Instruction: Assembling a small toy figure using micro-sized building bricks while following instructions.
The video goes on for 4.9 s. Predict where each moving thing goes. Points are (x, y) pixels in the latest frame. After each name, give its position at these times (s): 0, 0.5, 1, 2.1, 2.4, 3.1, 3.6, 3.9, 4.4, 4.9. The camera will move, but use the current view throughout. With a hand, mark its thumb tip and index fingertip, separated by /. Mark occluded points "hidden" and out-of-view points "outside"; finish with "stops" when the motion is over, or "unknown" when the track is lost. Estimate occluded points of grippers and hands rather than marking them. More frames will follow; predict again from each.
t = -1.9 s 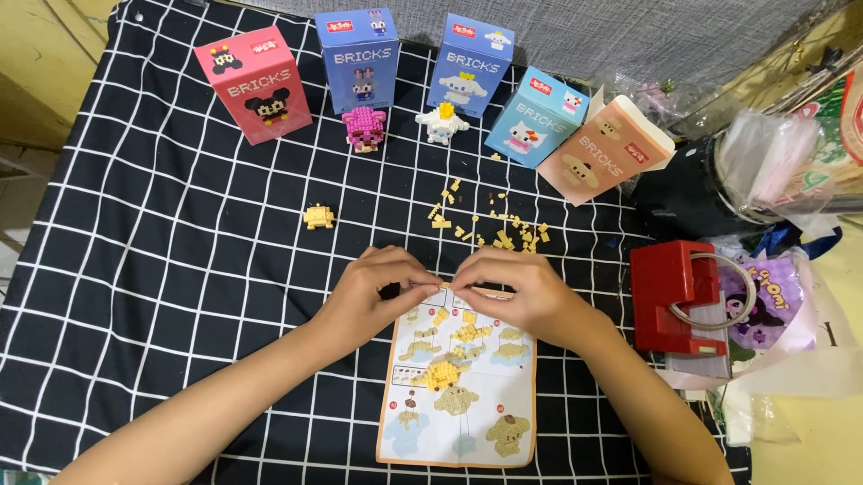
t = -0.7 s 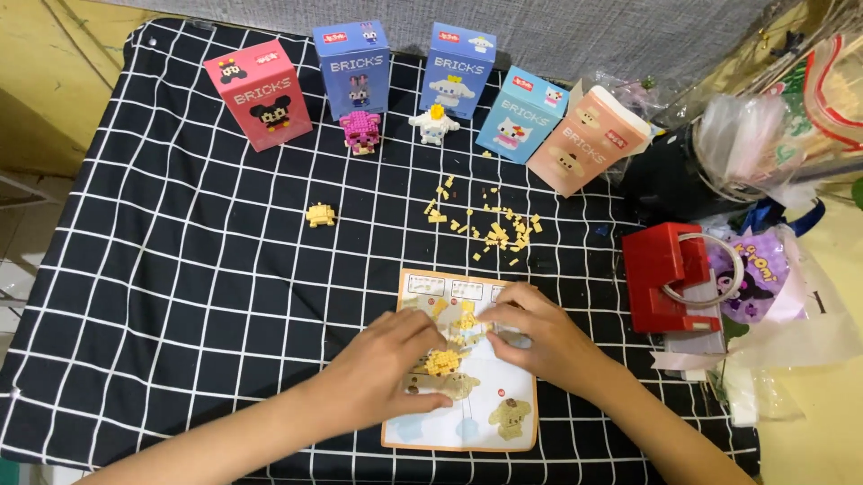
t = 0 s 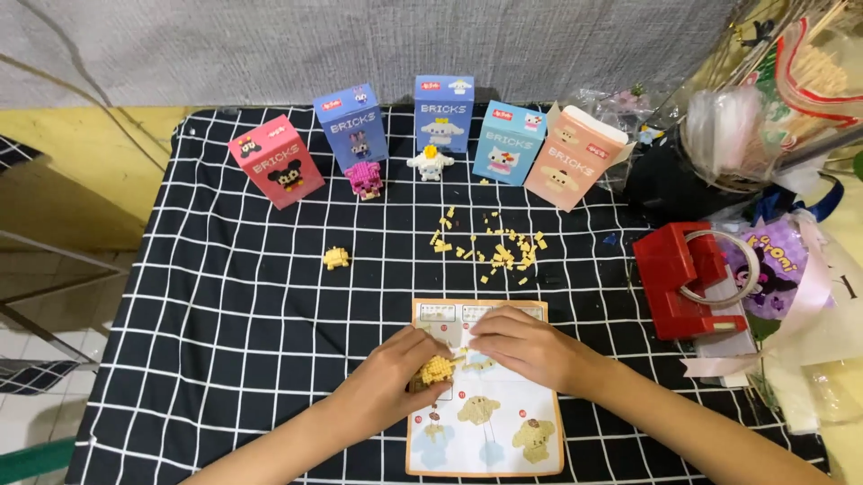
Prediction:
orange-bordered instruction sheet: (483, 385) (483, 385) (483, 385) (483, 385) (483, 385) (479, 380) (477, 379) (470, 354) (471, 354) (481, 333)
partly built yellow brick head: (436, 370) (428, 359) (431, 332) (436, 321) (436, 320) (421, 312) (446, 365) (431, 358) (426, 359) (421, 360)
left hand: (447, 388)/(449, 360) (432, 380)/(437, 354) (439, 347)/(445, 326) (440, 406)/(442, 307) (438, 405)/(444, 306) (414, 330)/(422, 286) (432, 383)/(452, 346) (416, 374)/(431, 332) (410, 376)/(422, 328) (405, 379)/(419, 330)
right hand: (486, 359)/(469, 345) (467, 371)/(452, 346) (506, 360)/(498, 348) (513, 369)/(500, 353) (557, 353)/(540, 334) (486, 430)/(485, 328) (480, 428)/(482, 336) (519, 382)/(550, 300) (529, 367)/(551, 289) (533, 366)/(540, 331)

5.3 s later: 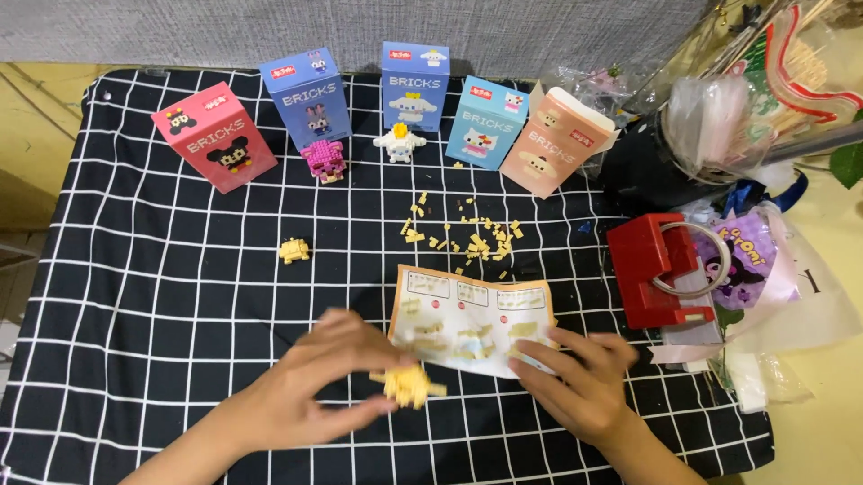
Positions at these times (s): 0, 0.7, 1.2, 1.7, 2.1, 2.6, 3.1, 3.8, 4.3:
orange-bordered instruction sheet: (472, 323) (443, 325) stops
partly built yellow brick head: (407, 385) (436, 414) (404, 384) (401, 343) (414, 326) (426, 316) (425, 311) (426, 305) (422, 301)
left hand: (397, 410)/(412, 369) (425, 427)/(454, 403) (391, 404)/(422, 354) (392, 364)/(412, 325) (411, 350)/(431, 310) (420, 338)/(443, 303) (414, 334)/(438, 298) (414, 324)/(437, 295) (412, 318)/(432, 292)
right hand: (518, 368)/(515, 363) (484, 405)/(449, 372) (498, 412)/(470, 370) (516, 388)/(491, 359) (509, 386)/(495, 361) (511, 376)/(503, 354) (511, 366)/(506, 348) (515, 360)/(510, 338) (545, 375)/(525, 318)

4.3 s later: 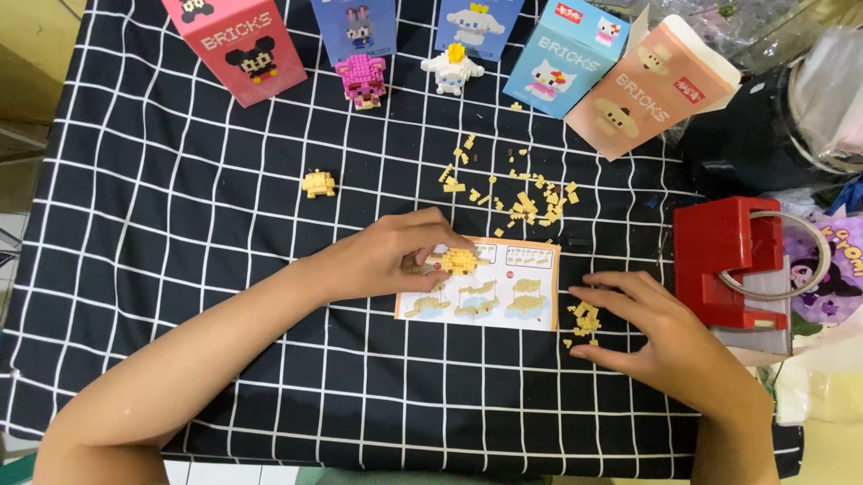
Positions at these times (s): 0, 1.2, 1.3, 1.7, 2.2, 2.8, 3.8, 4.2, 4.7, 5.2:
partly built yellow brick head: (458, 261) (459, 262) (458, 262) (457, 261) (458, 266) (459, 277) (456, 285) stops
tiny yellow brick: (568, 344) (555, 349) (552, 351) (552, 355) (549, 356) (512, 306) (489, 286) (481, 283) stops
left hand: (444, 278)/(471, 253) (437, 306)/(474, 252) (440, 300)/(474, 252) (444, 281)/(473, 249) (446, 286)/(474, 254) (446, 290)/(468, 264) (446, 299)/(469, 272) stops
right hand: (579, 358)/(568, 294) (560, 366)/(555, 357) (556, 368)/(553, 359) (555, 367)/(553, 362) (552, 367)/(549, 363) (515, 313)/(511, 295) (496, 295)/(488, 286) (489, 288)/(480, 283) stops

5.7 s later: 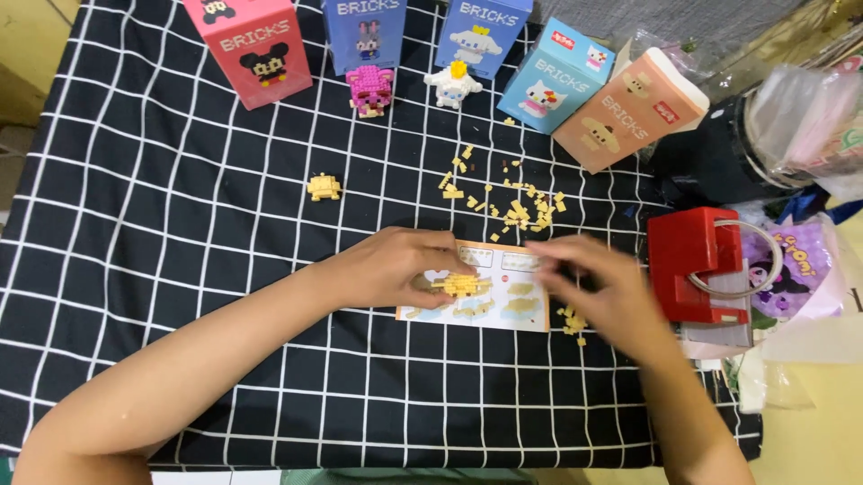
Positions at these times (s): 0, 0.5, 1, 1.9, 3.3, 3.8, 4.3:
partly built yellow brick head: (460, 286) (468, 282) (475, 284) (480, 288) (465, 298) stops
tiny yellow brick: hidden hidden hidden (595, 296) (488, 304) (481, 301) hidden
left hand: (452, 302)/(469, 273) (451, 309)/(477, 272) (453, 287)/(476, 276) (465, 299)/(473, 277) (466, 315)/(471, 296) (466, 312)/(468, 296) (466, 313)/(465, 304)
right hand: (538, 281)/(526, 253) (593, 352)/(604, 353) (599, 322)/(594, 317) (602, 315)/(591, 301) (498, 316)/(493, 302) (490, 311)/(482, 297) (491, 307)/(475, 284)

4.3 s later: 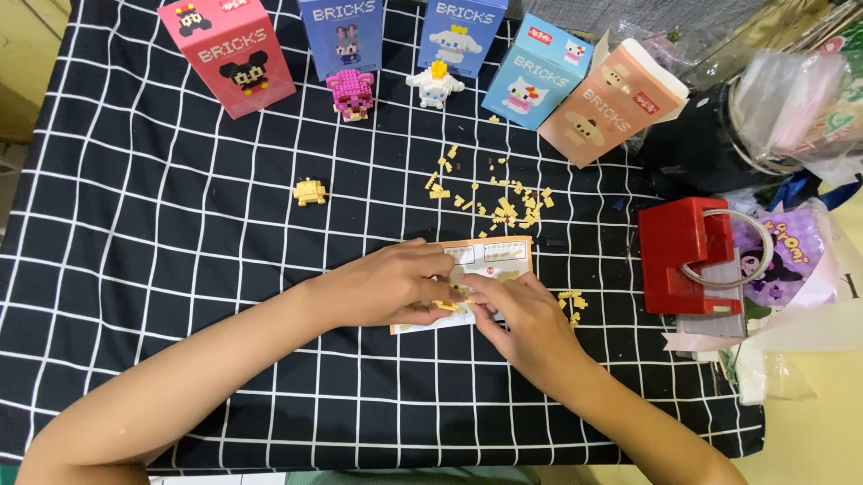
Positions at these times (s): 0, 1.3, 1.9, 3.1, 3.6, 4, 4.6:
partly built yellow brick head: (450, 299) (450, 278) (447, 271) (445, 264) (446, 264) (450, 268) (459, 285)
tiny yellow brick: hidden hidden hidden (566, 295) (565, 292) (554, 306) (546, 298)
left hand: (452, 312)/(450, 303) (448, 313)/(451, 276) (446, 297)/(461, 265) (442, 280)/(459, 256) (442, 280)/(459, 258) (446, 280)/(460, 260) (454, 302)/(474, 277)
right hand: (478, 305)/(459, 283) (571, 326)/(557, 296) (563, 313)/(554, 300) (570, 309)/(570, 305) (571, 302)/(559, 291) (566, 313)/(556, 305) (549, 312)/(542, 305)

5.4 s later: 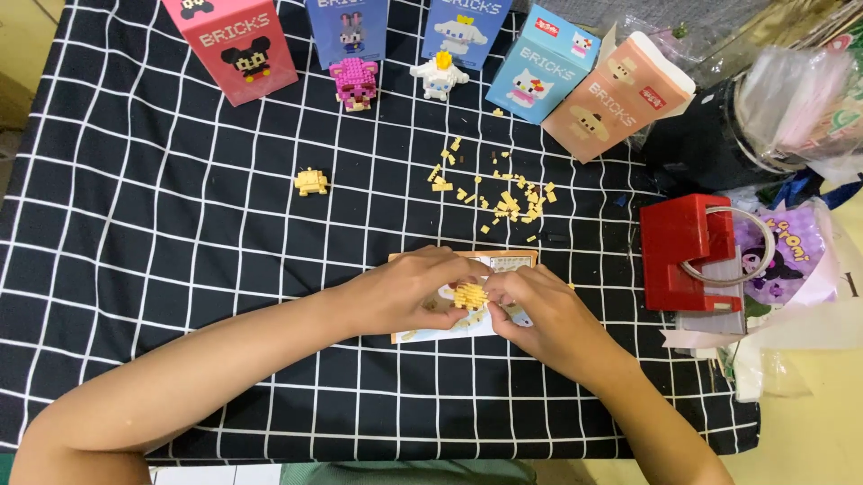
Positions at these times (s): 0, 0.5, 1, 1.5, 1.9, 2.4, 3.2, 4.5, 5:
left hand: (466, 313)/(484, 279) (463, 312)/(493, 251) (458, 310)/(489, 239) (459, 310)/(492, 237) (457, 310)/(490, 239) (457, 306)/(490, 241) (459, 300)/(477, 267) (454, 302)/(481, 267) (453, 299)/(461, 274)
right hand: (493, 307)/(496, 306) (494, 301)/(487, 287) (495, 302)/(475, 270) (494, 303)/(473, 275) (489, 307)/(488, 286) (490, 303)/(490, 279) (577, 316)/(572, 311) (538, 285)/(534, 278) (528, 285)/(519, 274)

